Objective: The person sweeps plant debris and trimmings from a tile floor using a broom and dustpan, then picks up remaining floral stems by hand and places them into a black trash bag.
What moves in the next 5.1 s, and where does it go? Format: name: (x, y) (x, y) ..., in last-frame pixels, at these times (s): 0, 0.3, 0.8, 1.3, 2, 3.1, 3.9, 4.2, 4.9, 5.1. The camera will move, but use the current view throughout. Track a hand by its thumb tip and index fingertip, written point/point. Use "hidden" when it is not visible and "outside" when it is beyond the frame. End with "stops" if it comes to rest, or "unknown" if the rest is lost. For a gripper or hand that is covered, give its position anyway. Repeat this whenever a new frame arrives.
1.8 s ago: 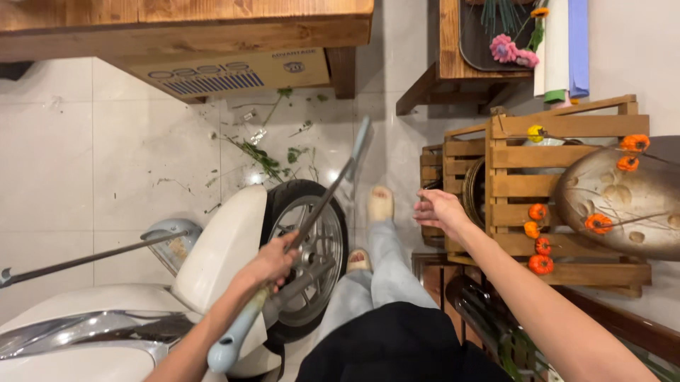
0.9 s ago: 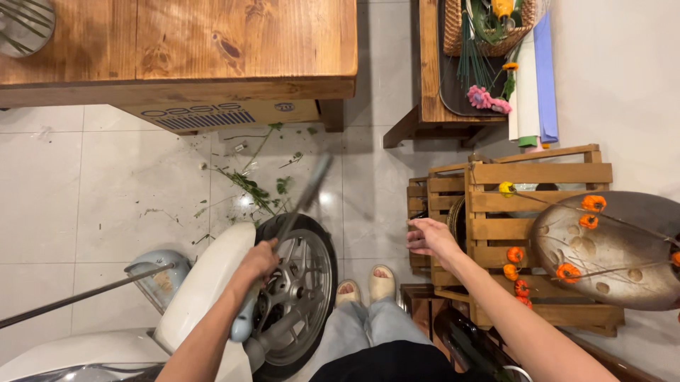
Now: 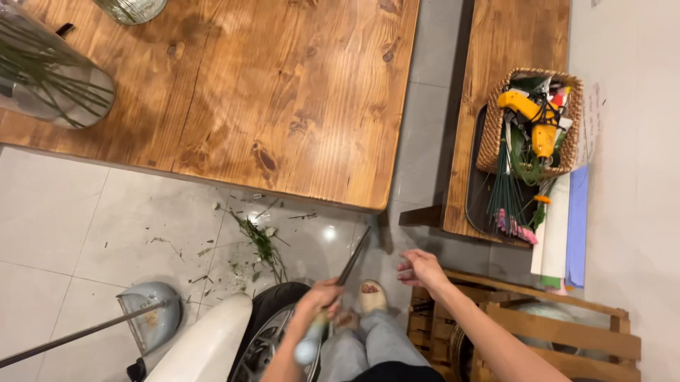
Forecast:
light blue broom with metal handle: (344, 274) (289, 276) (226, 261) (279, 261) (162, 251) (145, 253) (156, 226) (88, 242) (82, 230) (47, 246)
pile of green stems and trimmings: (258, 240) (258, 240) (258, 240) (258, 240) (258, 240) (117, 236) (95, 246) (63, 232) (181, 239) (181, 239)
left hand: (344, 292)/(340, 280) (281, 299)/(285, 287) (222, 299)/(230, 286) (274, 275)/(278, 281) (164, 280)/(163, 274) (159, 279)/(165, 273) (157, 232)/(148, 237) (91, 245)/(97, 253) (95, 238)/(106, 236) (57, 255)/(69, 253)
right hand: (407, 252)/(399, 255) (412, 247)/(403, 251) (366, 231)/(360, 236) (334, 231)/(331, 237) (314, 225)/(313, 233) (216, 212)/(223, 219) (141, 195)/(149, 204) (90, 181)/(97, 188) (17, 197)/(34, 201) (8, 207)/(26, 210)

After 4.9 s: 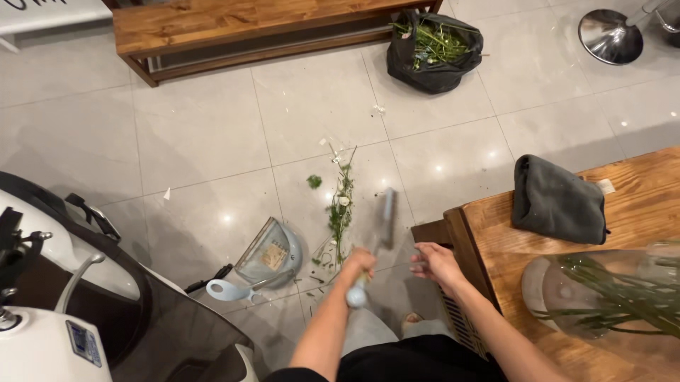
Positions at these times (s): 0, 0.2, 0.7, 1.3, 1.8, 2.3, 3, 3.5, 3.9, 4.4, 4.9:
light blue broom with metal handle: (372, 242) (348, 224) (274, 178) (142, 156) (169, 165) (237, 133) (361, 86) (395, 186) (381, 289) (346, 254) (388, 130)
light blue long-handled dustpan: (266, 265) (266, 265) (266, 265) (266, 265) (266, 265) (266, 265) (266, 265) (266, 265) (266, 265) (265, 262) (240, 212)
pile of green stems and trimmings: (340, 210) (340, 210) (340, 210) (340, 210) (340, 210) (340, 210) (340, 210) (340, 210) (340, 210) (340, 210) (347, 166)
left hand: (374, 262)/(375, 263) (348, 242)/(348, 241) (287, 198)/(272, 199) (171, 163)/(170, 168) (199, 163)/(196, 165) (276, 112)/(265, 126) (377, 29)/(380, 56) (390, 159)/(398, 176) (371, 271)/(371, 271) (350, 217)/(353, 224) (408, 88)/(401, 109)
right hand: (421, 247)/(415, 247) (405, 237)/(400, 238) (297, 180)/(299, 182) (226, 46)/(232, 56) (179, 13)/(185, 24) (137, 31)/(148, 40) (195, 74)/(201, 79) (243, 188)/(235, 199) (272, 283)/(233, 304) (262, 268)/(253, 261) (196, 165)/(193, 158)

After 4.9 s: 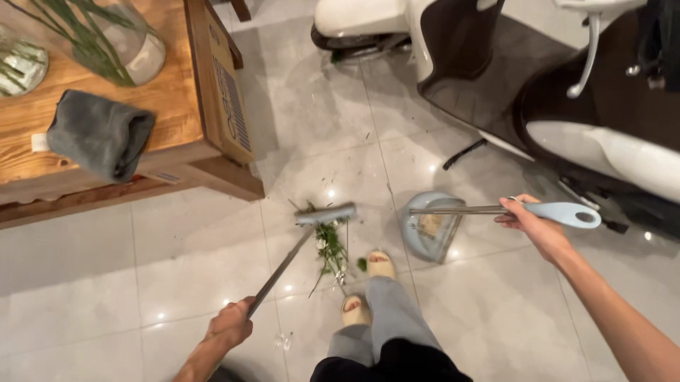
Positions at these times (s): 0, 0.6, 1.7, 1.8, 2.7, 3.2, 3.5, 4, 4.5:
light blue broom with metal handle: (276, 274) (304, 243) (322, 241) (325, 237) (346, 211) (341, 201) (372, 176) (403, 133) (429, 161)
light blue long-handled dustpan: (446, 219) (466, 248) (469, 250) (470, 250) (493, 278) (502, 290) (496, 289) (490, 293) (490, 291)
left hand: (243, 324)/(256, 301) (289, 292)/(289, 272) (309, 279)/(306, 263) (314, 274)/(310, 258) (321, 250)/(319, 231) (325, 226)/(325, 213) (359, 197)/(352, 183) (403, 152)/(397, 150) (399, 184)/(401, 180)
right hand: (504, 200)/(509, 211) (512, 245)/(510, 248) (522, 240)/(516, 246) (522, 240)/(517, 246) (585, 321)/(581, 315) (594, 334)/(593, 326) (596, 333)/(591, 334) (589, 333)/(586, 336) (579, 323)/(579, 328)

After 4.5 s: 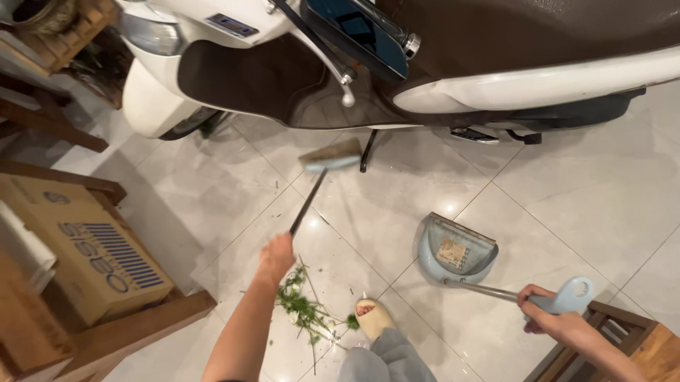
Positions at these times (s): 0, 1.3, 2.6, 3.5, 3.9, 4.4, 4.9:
light blue broom with metal handle: (304, 210) (427, 187) (417, 220) outside (260, 271) (281, 361) outside
light blue long-handled dustpan: (465, 263) (508, 251) (494, 264) (496, 278) (427, 269) (390, 264) (379, 294)
left hand: (287, 253)/(288, 246) (409, 226)/(414, 204) (402, 262)/(408, 245) outside (270, 314)/(269, 298) outside outside
right hand: (520, 304)/(523, 310) (533, 288)/(541, 295) (526, 289)/(538, 296) (548, 329)/(519, 300) (493, 303)/(465, 282) (444, 266)/(448, 258) (463, 268)/(446, 270)

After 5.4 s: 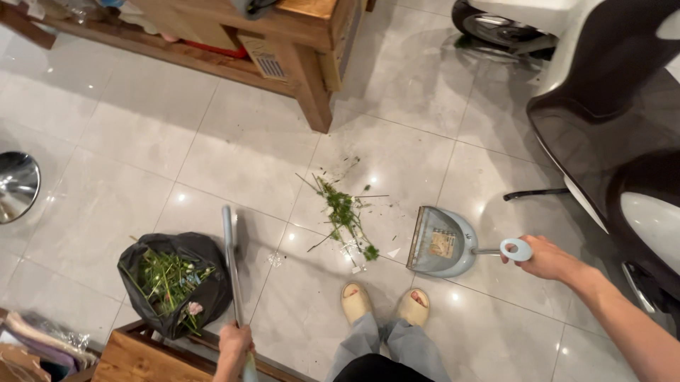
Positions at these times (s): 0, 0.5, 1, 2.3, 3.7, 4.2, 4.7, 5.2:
light blue broom with metal handle: (236, 297) (321, 304) (247, 318) (270, 217) (263, 249) (255, 243) (258, 242) (351, 183)
light blue long-handled dustpan: (452, 245) (433, 241) (395, 227) (406, 183) (402, 166) (375, 159) (373, 155) (377, 185)
pile of green stems and trimmings: (342, 212) (342, 212) (342, 212) (342, 212) (301, 219) stops
left hand: (245, 329)/(251, 328) (315, 348)/(311, 340) (236, 372)/(227, 361) (258, 242)/(260, 236) (218, 273)/(234, 255) (205, 281)/(222, 255) (228, 269)/(227, 255) (346, 175)/(347, 181)
right hand: (526, 259)/(506, 265) (494, 254)/(478, 256) (419, 233)/(406, 240) (439, 149)/(426, 160) (460, 130)/(444, 139) (450, 112)/(433, 123) (414, 124)/(406, 123) (398, 139)/(381, 141)

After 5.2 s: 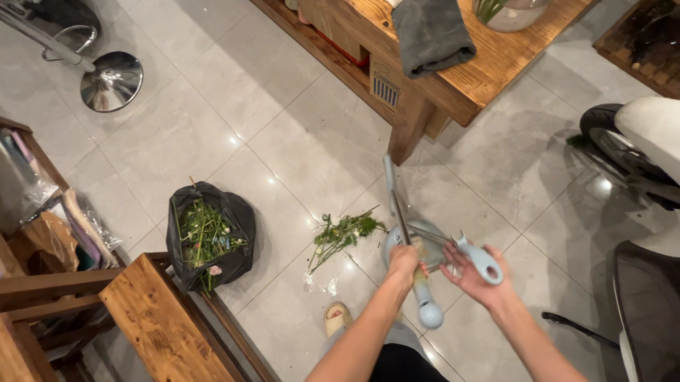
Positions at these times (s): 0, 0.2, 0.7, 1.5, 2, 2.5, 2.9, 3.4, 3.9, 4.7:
light blue broom with metal handle: (404, 231) (431, 234) (449, 221) (444, 208) (466, 216) (417, 215) stops
light blue long-handled dustpan: (427, 244) (411, 262) (417, 259) (433, 252) (429, 256) (440, 251) stops
black trash bag of trimmings: (211, 236) (211, 236) (211, 236) (211, 236) (211, 236) (211, 236) (211, 236) (206, 250) (239, 248) (244, 239)
left hand: (415, 248)/(411, 249) (438, 244)/(436, 248) (473, 223)/(471, 228) (436, 192)/(432, 198) (290, 194)/(289, 197) (204, 239)/(204, 239) (229, 216)/(220, 215) (235, 201)/(230, 201) (284, 232)/(285, 228) (331, 249)/(332, 235)
right hand: (489, 251)/(469, 241) (464, 239)/(450, 249) (480, 233)/(477, 236) (461, 213)/(458, 205) (471, 234)/(452, 209) (367, 232)/(361, 231) (281, 214)/(281, 212) (270, 206)/(271, 204) (277, 198)/(281, 195) (312, 201)/(314, 195)

